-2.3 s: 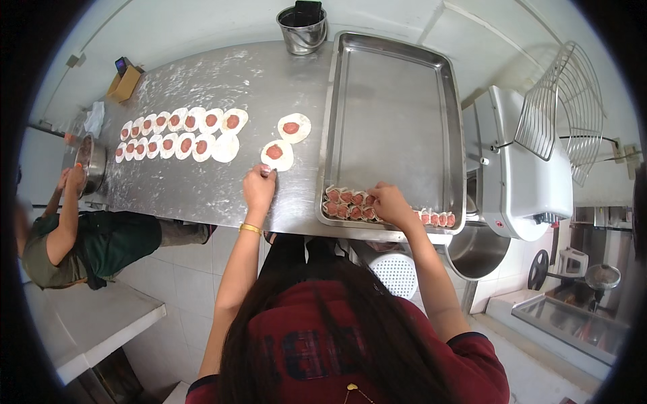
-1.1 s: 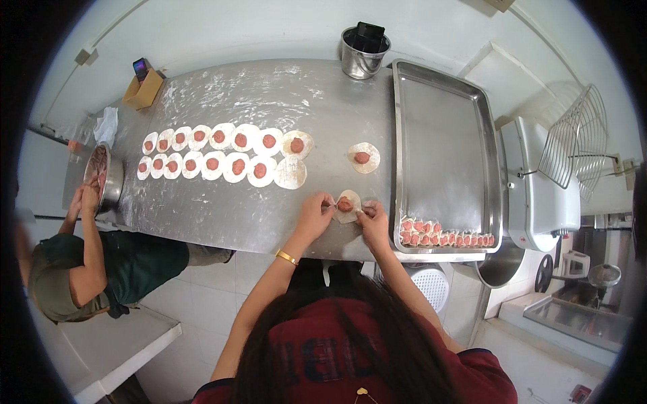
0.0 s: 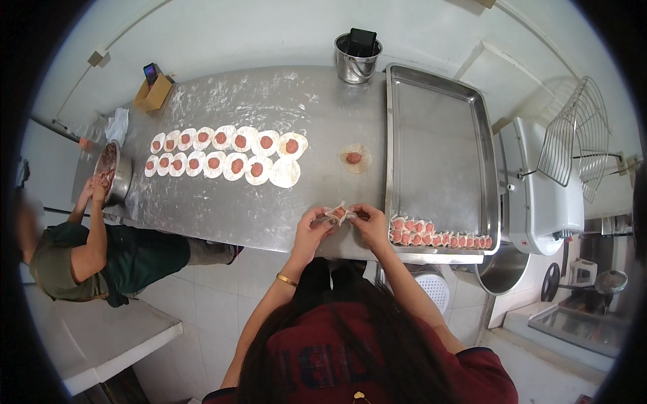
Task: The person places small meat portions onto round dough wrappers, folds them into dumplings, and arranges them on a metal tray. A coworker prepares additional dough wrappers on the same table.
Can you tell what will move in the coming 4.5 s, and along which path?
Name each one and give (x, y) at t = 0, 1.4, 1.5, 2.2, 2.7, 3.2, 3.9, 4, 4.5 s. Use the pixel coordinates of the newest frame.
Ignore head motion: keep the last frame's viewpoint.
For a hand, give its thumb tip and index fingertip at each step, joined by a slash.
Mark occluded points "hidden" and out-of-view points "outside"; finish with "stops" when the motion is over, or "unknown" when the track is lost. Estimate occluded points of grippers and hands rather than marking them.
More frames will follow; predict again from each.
meat dumpling in white wrapper: (339, 214) (347, 224) (347, 225) (347, 220) (351, 220) (353, 216) (446, 205) (451, 211) (433, 223)
meat dumpling in white wrapper: (354, 158) (354, 158) (354, 158) (354, 158) (354, 158) (354, 158) (354, 157) (355, 154) (353, 173)
left hand: (331, 221)/(330, 213) (346, 232)/(342, 221) (346, 232)/(342, 221) (345, 229)/(343, 218) (343, 228)/(342, 215) (345, 223)/(346, 213) (344, 171)/(337, 167) (345, 167)/(338, 163) (341, 186)/(335, 186)
right hand: (349, 220)/(349, 209) (357, 229)/(351, 218) (356, 230)/(349, 218) (358, 224)/(349, 213) (358, 218)/(353, 209) (361, 220)/(356, 205) (441, 212)/(440, 196) (448, 217)/(445, 202) (434, 225)/(426, 220)

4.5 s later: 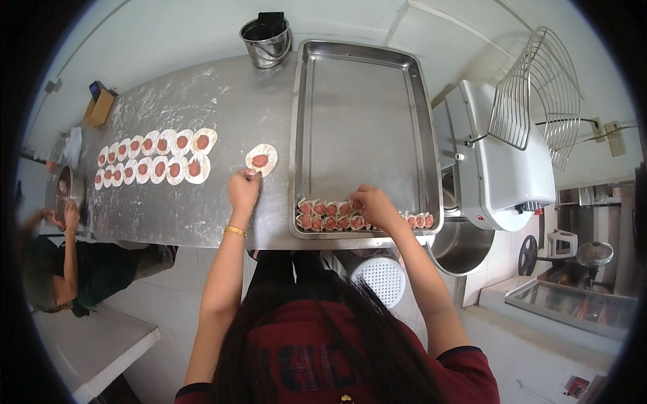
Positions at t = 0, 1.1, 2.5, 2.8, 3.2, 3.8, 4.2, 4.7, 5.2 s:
meat dumpling in white wrapper: (261, 160) (259, 181) (252, 202) (247, 197) (244, 191) (244, 183) (249, 197) (257, 207) (258, 202)
left hand: (257, 175)/(253, 175) (258, 197)/(253, 196) (243, 208)/(238, 201) (239, 197)/(243, 193) (243, 201)/(245, 188) (238, 194)/(238, 188) (248, 208)/(244, 203) (261, 214)/(255, 202) (260, 209)/(254, 203)
right hand: (362, 206)/(352, 201) (360, 212)/(346, 193) (266, 196)/(267, 190) (265, 198)/(262, 190) (264, 195)/(255, 185) (258, 191)/(259, 181) (264, 203)/(259, 192) (271, 205)/(261, 197) (271, 202)/(261, 191)

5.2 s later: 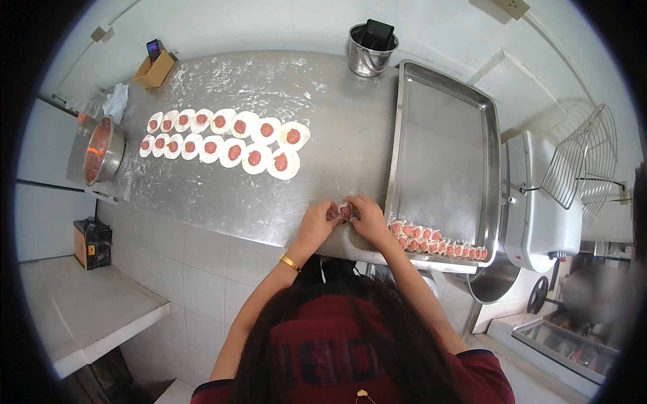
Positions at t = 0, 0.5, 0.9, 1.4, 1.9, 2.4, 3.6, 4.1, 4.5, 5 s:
meat dumpling in white wrapper: (345, 211) (340, 211) (343, 214) (349, 211) (348, 207) (362, 203) (441, 234) stops
meat dumpling in white wrapper: (282, 163) (282, 163) (282, 163) (282, 163) (282, 163) (282, 163) (291, 188) (293, 192) (311, 193) (315, 202)
left hand: (340, 217)/(335, 209) (341, 217)/(335, 207) (341, 220)/(337, 210) (340, 220)/(338, 208) (341, 212)/(340, 202) (291, 191)/(285, 187) (280, 197)/(273, 196) (279, 193)/(275, 190) (292, 192)/(297, 184) (310, 207)/(310, 195)
right hand: (354, 212)/(346, 200) (351, 215)/(341, 205) (352, 216)/(344, 208) (356, 213)/(350, 204) (358, 212)/(351, 198) (368, 212)/(362, 198) (439, 236)/(432, 228) (437, 219)/(430, 204) (329, 191)/(326, 183) (330, 204)/(326, 193)

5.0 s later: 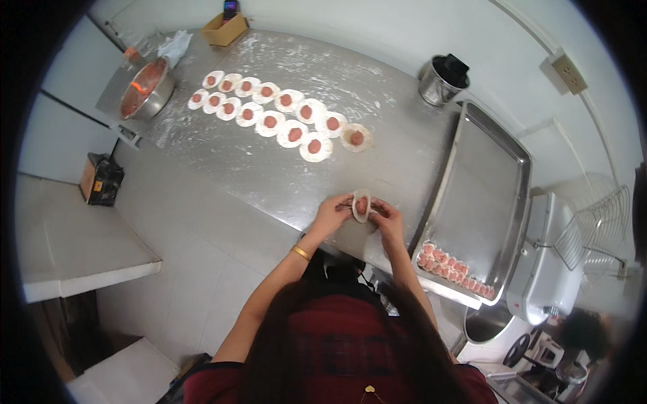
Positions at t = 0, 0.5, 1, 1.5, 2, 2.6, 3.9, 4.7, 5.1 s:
meat dumpling in white wrapper: (361, 206) (365, 201) (371, 220) (374, 225) (374, 225) (375, 224) (389, 220) (467, 265) (466, 265)
meat dumpling in white wrapper: (356, 137) (356, 137) (356, 137) (356, 137) (356, 137) (356, 137) (356, 137) (350, 148) (352, 173)
left hand: (351, 209)/(353, 198) (354, 206)/(354, 198) (361, 225)/(360, 217) (364, 231)/(365, 218) (367, 229)/(365, 219) (369, 228)/(366, 215) (346, 177)/(340, 173) (343, 160)/(334, 158) (346, 187)/(337, 183)
right hand: (371, 211)/(369, 200) (373, 213)/(374, 203) (374, 228)/(376, 214) (380, 231)/(379, 216) (379, 231)/(376, 219) (382, 230)/(379, 217) (387, 227)/(384, 212) (468, 266)/(466, 258) (465, 268)/(463, 261)

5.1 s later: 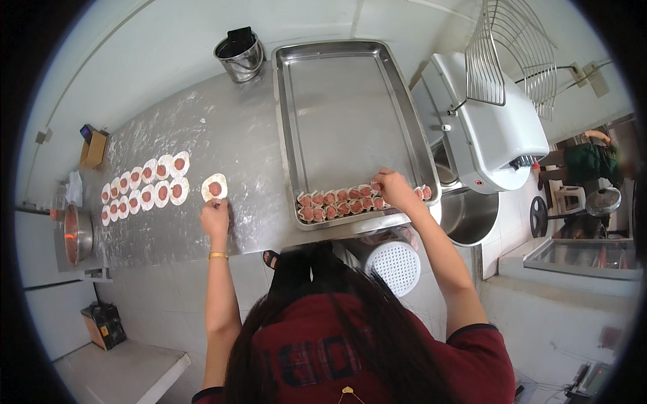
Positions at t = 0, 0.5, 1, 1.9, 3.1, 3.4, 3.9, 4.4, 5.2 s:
meat dumpling in white wrapper: (365, 191) (365, 191) (378, 187) (385, 185) (364, 193) stops
meat dumpling in white wrapper: (214, 188) (217, 191) (217, 192) (217, 192) (217, 192) (217, 192) (218, 192) (222, 190) (229, 190)
left hand: (223, 201)/(218, 203) (226, 205)/(220, 206) (346, 195)/(354, 183) (364, 192)/(365, 193) (266, 206)/(269, 193) (231, 218)/(230, 208) (218, 214)/(213, 208) (216, 201)/(210, 199) (231, 196)/(231, 189)
right hand: (383, 188)/(375, 183) (386, 195)/(373, 188) (380, 187)/(373, 182) (385, 182)/(379, 177) (380, 193)/(364, 185) (387, 190)/(371, 182) (388, 186)/(377, 179) (251, 189)/(251, 183) (243, 192)/(242, 184)

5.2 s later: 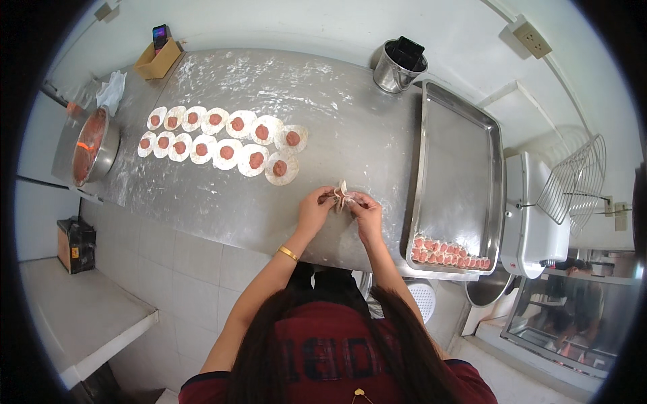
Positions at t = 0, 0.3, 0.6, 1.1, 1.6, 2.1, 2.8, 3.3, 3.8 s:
meat dumpling in white wrapper: (342, 196) (342, 193) (344, 204) (343, 216) (348, 219) (349, 218) (349, 216) stops
left hand: (332, 199)/(332, 191) (334, 195)/(333, 188) (332, 209)/(330, 202) (338, 225)/(334, 211) (344, 228)/(335, 218) (343, 224)/(339, 212) (343, 223)/(343, 208) (342, 219)/(340, 206) (335, 218)/(337, 205)
right hand: (348, 202)/(348, 192) (348, 202)/(349, 193) (349, 211)/(350, 198) (349, 219)/(347, 204) (355, 224)/(350, 212) (355, 225)/(351, 210) (356, 223)/(351, 208) (358, 217)/(353, 203) (351, 222)/(347, 200)

